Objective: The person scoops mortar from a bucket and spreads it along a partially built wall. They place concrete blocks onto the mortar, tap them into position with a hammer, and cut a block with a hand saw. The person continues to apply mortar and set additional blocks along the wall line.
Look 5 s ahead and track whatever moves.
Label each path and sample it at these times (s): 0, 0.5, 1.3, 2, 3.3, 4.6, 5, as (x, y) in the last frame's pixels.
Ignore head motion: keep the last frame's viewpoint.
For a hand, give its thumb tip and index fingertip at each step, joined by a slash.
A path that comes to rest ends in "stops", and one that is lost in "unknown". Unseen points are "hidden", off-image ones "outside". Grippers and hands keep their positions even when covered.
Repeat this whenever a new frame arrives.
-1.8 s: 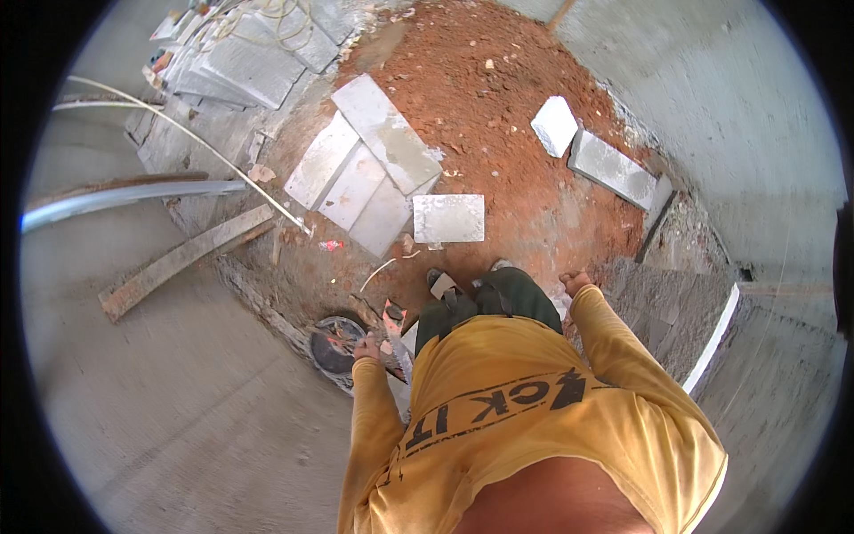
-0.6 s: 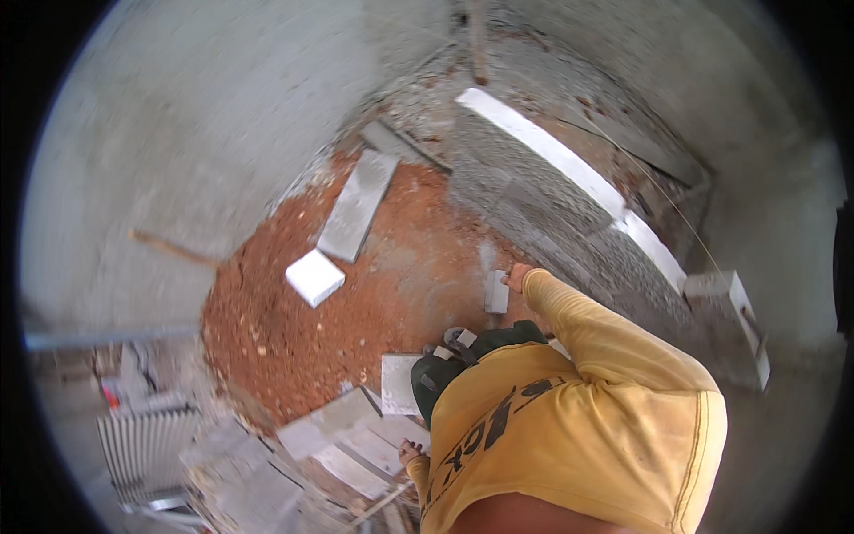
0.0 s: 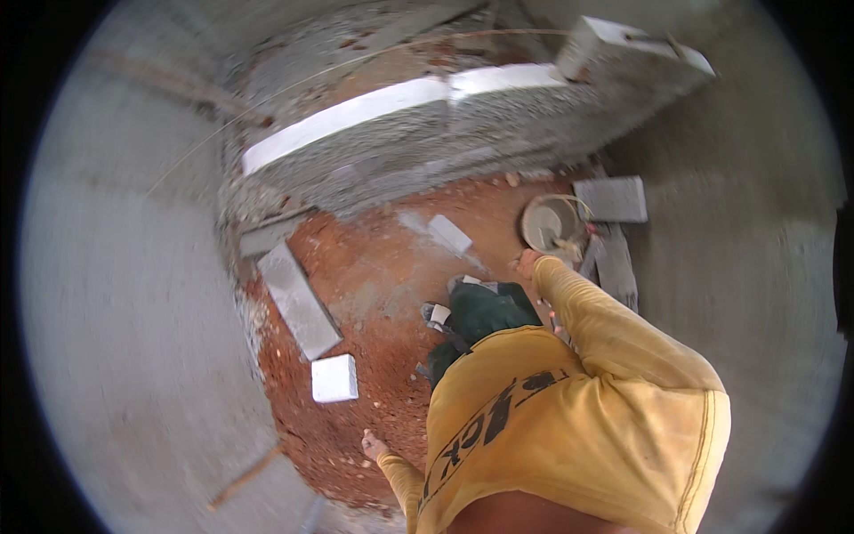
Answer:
tan mortar bucket: (552, 224) (552, 224) (552, 224) (552, 224) (554, 221) (446, 212) (440, 214)
wooden-handled trowel: (560, 243) (560, 243) (560, 243) (560, 243) hidden (462, 217) (458, 244)
left hand: (365, 427)/(374, 433) (349, 349)/(349, 354) (390, 315)/(385, 322) (452, 256)/(440, 266) (421, 374)/(415, 379) (422, 230)/(409, 234) (410, 230)/(409, 238)
right hand: (508, 266)/(515, 263) (551, 312)/(553, 312) (592, 331)/(590, 334) (569, 364)/(568, 367) (541, 238)/(544, 239) (441, 154)/(448, 150) (482, 204)/(491, 197)

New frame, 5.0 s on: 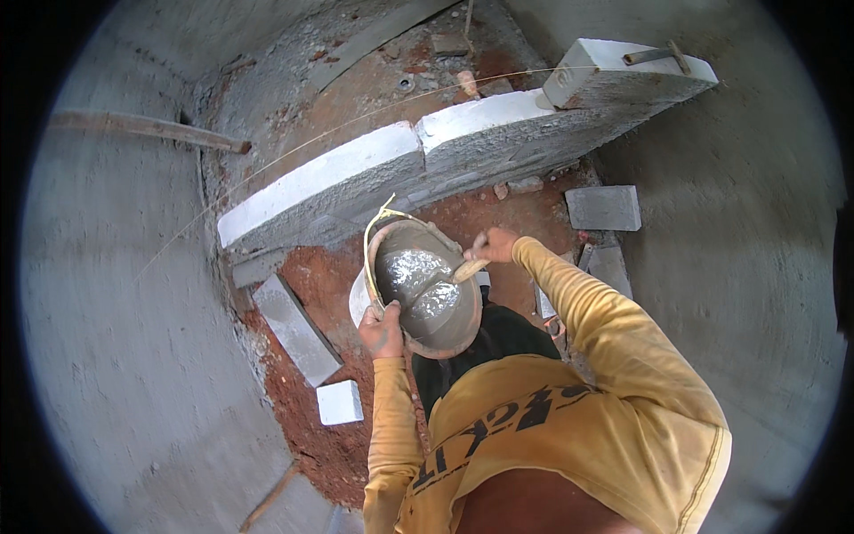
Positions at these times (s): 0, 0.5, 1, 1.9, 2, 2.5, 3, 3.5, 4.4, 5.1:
tan mortar bucket: (420, 286) (438, 279) (452, 249) (444, 233) (441, 236) (438, 244) (432, 247) (425, 245) (385, 262) (368, 261)
wooden-handled trowel: (447, 278) (468, 271) (476, 250) (504, 110) (523, 111) (519, 126) (538, 146) (452, 235) (379, 147) (429, 213)
left hand: (393, 301)/(393, 309) (409, 296)/(409, 303) (418, 268)/(417, 270) (409, 256)/(410, 263) (408, 260)/(407, 269) (402, 268)/(402, 271) (397, 265)/(397, 269) (394, 263)/(395, 263) (365, 287)/(366, 286) (345, 283)/(346, 280)
right hand: (466, 256)/(476, 241) (504, 272)/(498, 258) (506, 256)/(509, 246) (568, 124)/(561, 107) (587, 128)/(581, 109) (563, 146)/(569, 140) (566, 177)/(573, 172) (486, 244)/(487, 237) (411, 156)/(404, 142) (443, 212)/(440, 212)

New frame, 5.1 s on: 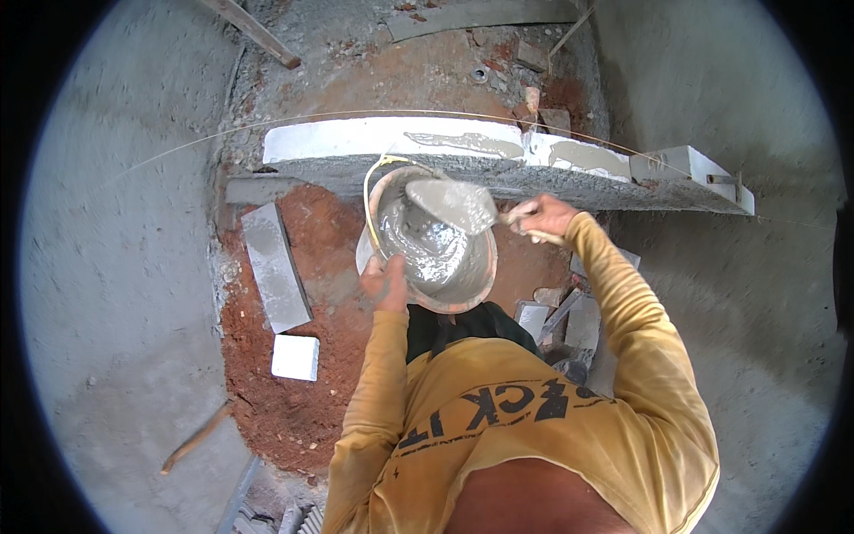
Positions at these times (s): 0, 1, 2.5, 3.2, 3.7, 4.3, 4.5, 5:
tan mortar bucket: (431, 243) (395, 243) (419, 253) (526, 249) (551, 240) (552, 246) (555, 251) (561, 257)
wooden-handled trowel: (470, 210) (437, 153) (546, 138) (540, 241) (650, 199) (645, 209) (613, 250) (581, 242)
left hand: (397, 256)/(397, 252) (367, 264)/(368, 260) (383, 272)/(384, 268) (494, 255)/(491, 251) (524, 242)/(522, 244) (525, 250)/(523, 251) (529, 254)/(526, 256) (537, 259)/(534, 262)
right hand: (517, 227)/(509, 223) (492, 180)/(491, 163) (584, 178)/(584, 158) (572, 271)/(575, 260) (652, 235)/(643, 233) (657, 242)/(645, 244) (633, 284)/(629, 282) (603, 282)/(604, 271)

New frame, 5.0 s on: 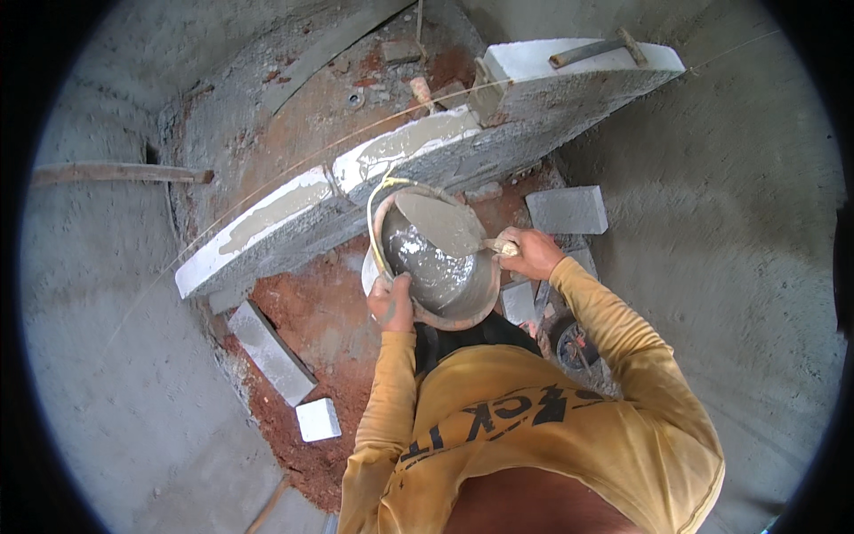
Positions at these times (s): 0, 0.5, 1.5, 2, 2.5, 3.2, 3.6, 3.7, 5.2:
tan mortar bucket: (432, 259) (424, 263) (384, 281) (336, 305) (304, 323) (280, 333) (283, 332) (284, 332) (484, 246)
wooden-handled trowel: (454, 230) (537, 190) (429, 146) (290, 189) (243, 214) (331, 290) (254, 216) (251, 219) (504, 267)
left hand: (402, 276)/(403, 279) (395, 283)/(395, 284) (376, 297)/(376, 291) (340, 321)/(338, 315) (314, 338)/(315, 332) (289, 346)/(290, 341) (293, 346)/(295, 342) (294, 347)/(295, 343) (463, 256)/(459, 262)
right hand: (500, 260)/(503, 244) (561, 223)/(552, 226) (483, 162)/(478, 143) (334, 182)/(323, 167) (272, 212)/(263, 202) (358, 296)/(362, 286) (279, 219)/(278, 206) (277, 220)/(274, 207) (498, 293)/(502, 287)

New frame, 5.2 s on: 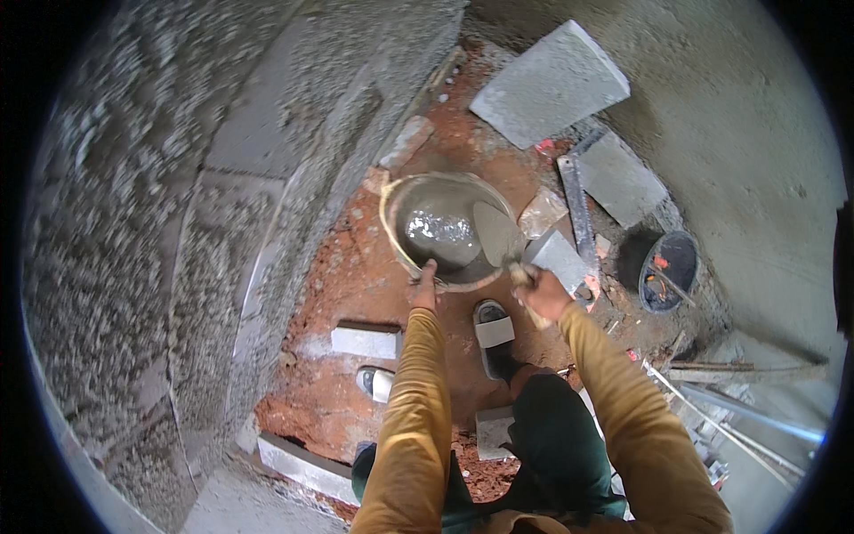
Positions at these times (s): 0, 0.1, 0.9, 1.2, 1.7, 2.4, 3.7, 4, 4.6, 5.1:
wooden-handled trowel: (502, 244) (423, 279) stops
long gray concrete block: (316, 469) (316, 469) (316, 469) (316, 469) (323, 471) (312, 458) outside hidden hidden hidden
left hand: (431, 261)/(432, 270) (418, 283)/(419, 294) (455, 529)/(464, 524) (414, 532)/(426, 527) (351, 497)/(366, 495) (363, 489)/(359, 495) outside unknown
right hand: (517, 293)/(518, 275) (506, 270)/(511, 264) (388, 394)/(393, 368) (293, 492)/(289, 471) (293, 479)/(282, 473) (271, 454)/(272, 466) outside unknown

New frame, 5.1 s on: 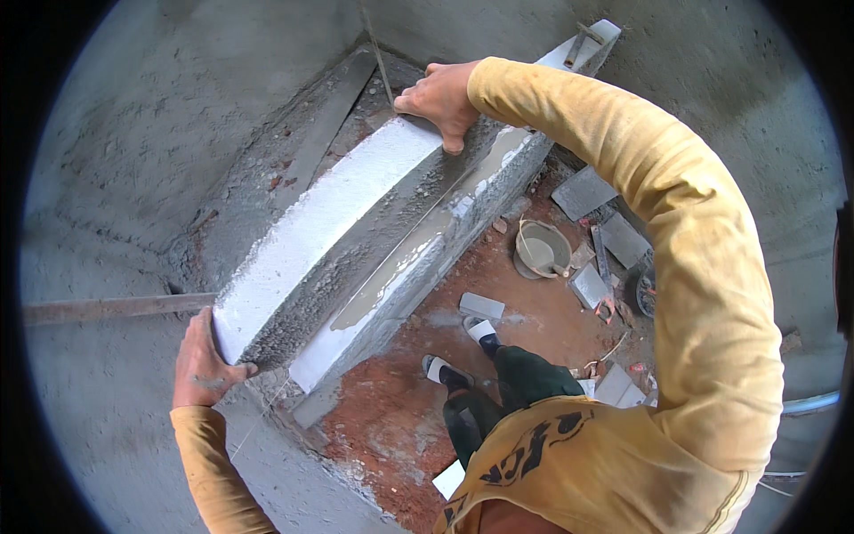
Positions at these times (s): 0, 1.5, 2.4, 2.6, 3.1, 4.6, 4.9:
long gray concrete block: (340, 240) (452, 168) (422, 205) (413, 207) (419, 204) (418, 208) (409, 217)
metal-handled hammer: (579, 44) (579, 44) (579, 44) (579, 44) (579, 44) (634, 79) (578, 225)
left hand: (247, 377)/(204, 310) (350, 340)/(296, 275) (388, 363)/(328, 353) (363, 342)/(312, 329) (358, 351)/(319, 346) (372, 332)/(320, 300) (364, 332)/(314, 282)
right hand: (461, 146)/(412, 114) (460, 199)/(418, 158) (509, 97)/(514, 68) (521, 107)/(523, 76) (533, 92)/(537, 68) (624, 109)/(624, 112) (562, 251)/(565, 262)

